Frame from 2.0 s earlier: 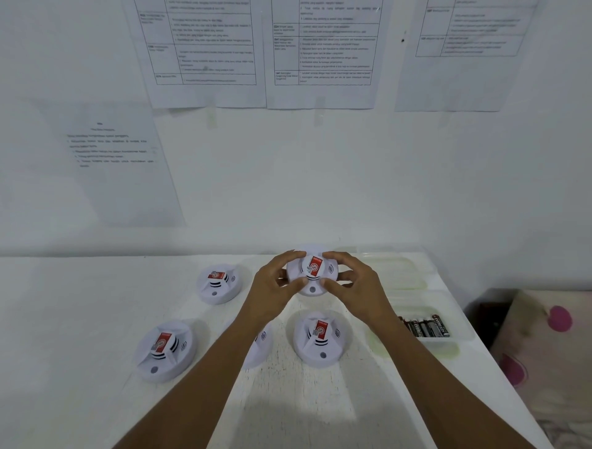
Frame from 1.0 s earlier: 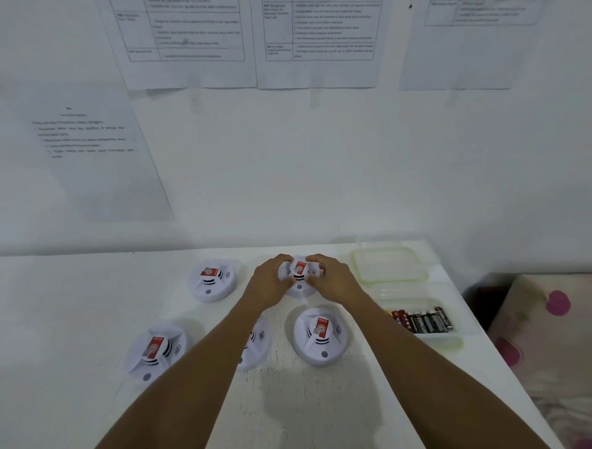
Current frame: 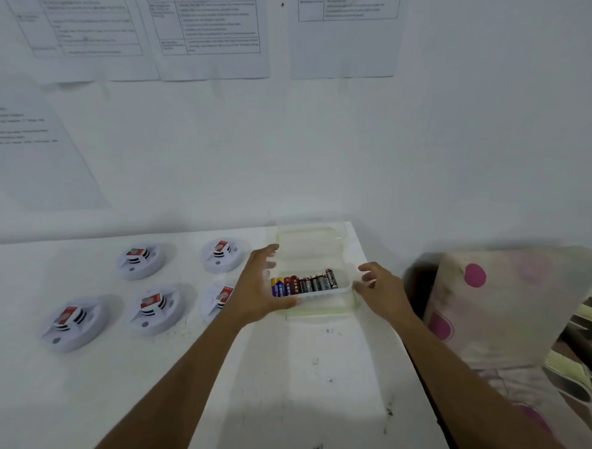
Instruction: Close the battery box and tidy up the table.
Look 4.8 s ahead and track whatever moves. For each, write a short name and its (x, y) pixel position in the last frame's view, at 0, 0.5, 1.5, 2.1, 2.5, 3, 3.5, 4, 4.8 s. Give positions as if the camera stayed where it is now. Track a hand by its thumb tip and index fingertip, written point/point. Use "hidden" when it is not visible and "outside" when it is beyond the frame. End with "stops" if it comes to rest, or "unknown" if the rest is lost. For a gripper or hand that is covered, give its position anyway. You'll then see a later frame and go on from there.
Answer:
clear plastic box of batteries: (307, 280) (293, 285) (315, 296) (315, 296) (314, 295) (314, 295) (315, 293) (320, 309) (309, 308)
larger clear lid with green rim: (316, 298) (333, 300) (320, 253) (317, 281) (314, 282) (314, 282) (315, 282) (320, 300) (310, 298)
left hand: (302, 299)/(279, 247) (288, 304)/(265, 248) (266, 258)/(256, 236) (254, 287)/(271, 276) (275, 287)/(270, 275) (275, 285)/(277, 276) (305, 306)/(288, 280) (286, 303)/(285, 285) (308, 326)/(297, 285)
right hand: (353, 282)/(358, 271) (366, 292)/(378, 270) (362, 240)/(363, 230) (377, 288)/(363, 283) (359, 282)/(354, 272) (358, 283)/(352, 272) (325, 309)/(333, 275) (351, 279)/(350, 285) (327, 333)/(332, 298)

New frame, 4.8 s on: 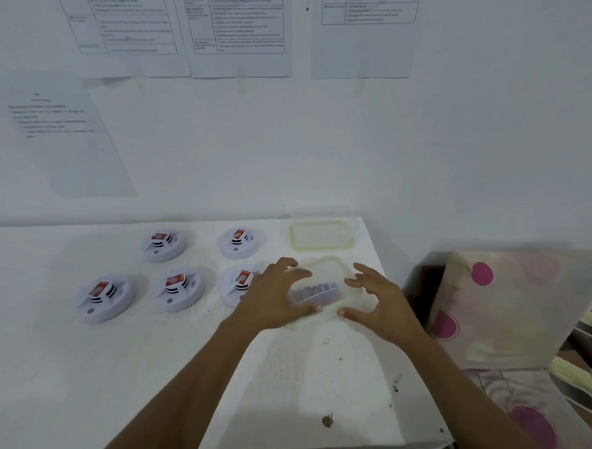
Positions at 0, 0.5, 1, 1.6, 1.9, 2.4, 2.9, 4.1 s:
empty clear plastic box: (321, 229) (321, 229) (321, 229) (321, 229) (321, 229) (321, 229) (321, 229) (301, 221)
smaller clear lid with green rim: (321, 235) (321, 235) (321, 235) (321, 235) (321, 235) (321, 235) (321, 235) (346, 211)
left hand: (321, 307)/(311, 270) (315, 308)/(314, 266) (310, 274)/(313, 263) (308, 280)/(300, 254) (320, 281)/(296, 266) (299, 270)/(288, 266) (299, 213)/(289, 212) (267, 220)/(261, 210)
right hand: (339, 313)/(343, 283) (335, 301)/(353, 264) (344, 287)/(352, 267) (336, 267)/(339, 252) (354, 272)/(362, 263) (358, 264)/(356, 254) (357, 222)/(362, 218) (368, 208)/(372, 200)

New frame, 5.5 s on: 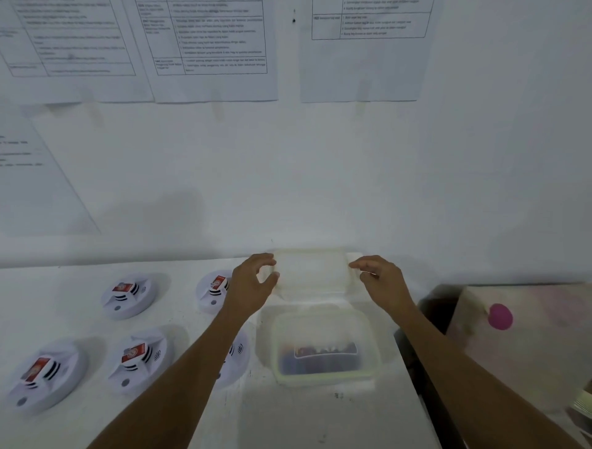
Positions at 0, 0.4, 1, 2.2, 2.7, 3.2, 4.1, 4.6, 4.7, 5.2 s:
left hand: (276, 273)/(276, 264) (299, 291)/(291, 261) (299, 289)/(290, 263) (304, 294)/(304, 265) (301, 293)/(293, 258) (297, 293)/(292, 257) (307, 295)/(298, 266) (307, 294)/(300, 262) (307, 295)/(300, 264) (273, 271)/(282, 257)
right hand: (367, 277)/(352, 269) (333, 281)/(334, 262) (332, 289)/(333, 265) (325, 280)/(326, 269) (323, 292)/(320, 266) (330, 294)/(327, 263) (324, 285)/(325, 275) (317, 298)/(316, 256) (317, 298)/(316, 255) (331, 267)/(331, 256)

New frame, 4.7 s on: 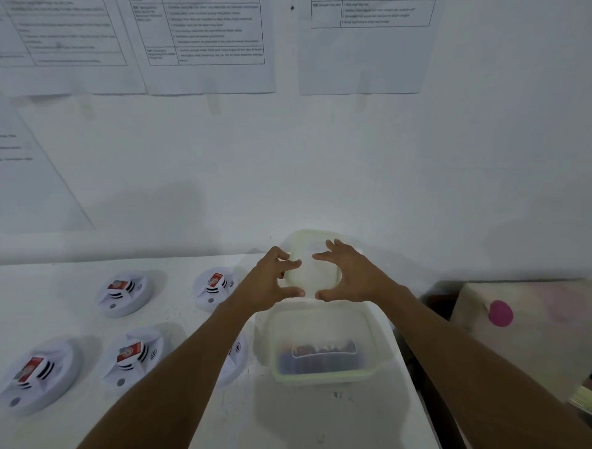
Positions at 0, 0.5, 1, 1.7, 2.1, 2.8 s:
larger clear lid with green rim: (324, 341) (324, 341) (324, 341) (322, 339) (312, 337) (312, 337)
left hand: (306, 293)/(299, 261) (272, 268)/(281, 254) (285, 274)/(284, 257) (286, 339)/(271, 310) (233, 321)/(226, 292) (146, 392)/(131, 335)
right hand: (316, 296)/(315, 252) (330, 264)/(331, 253) (348, 260)/(354, 253) (359, 337)/(362, 317) (317, 334)/(322, 298) (187, 384)/(218, 333)

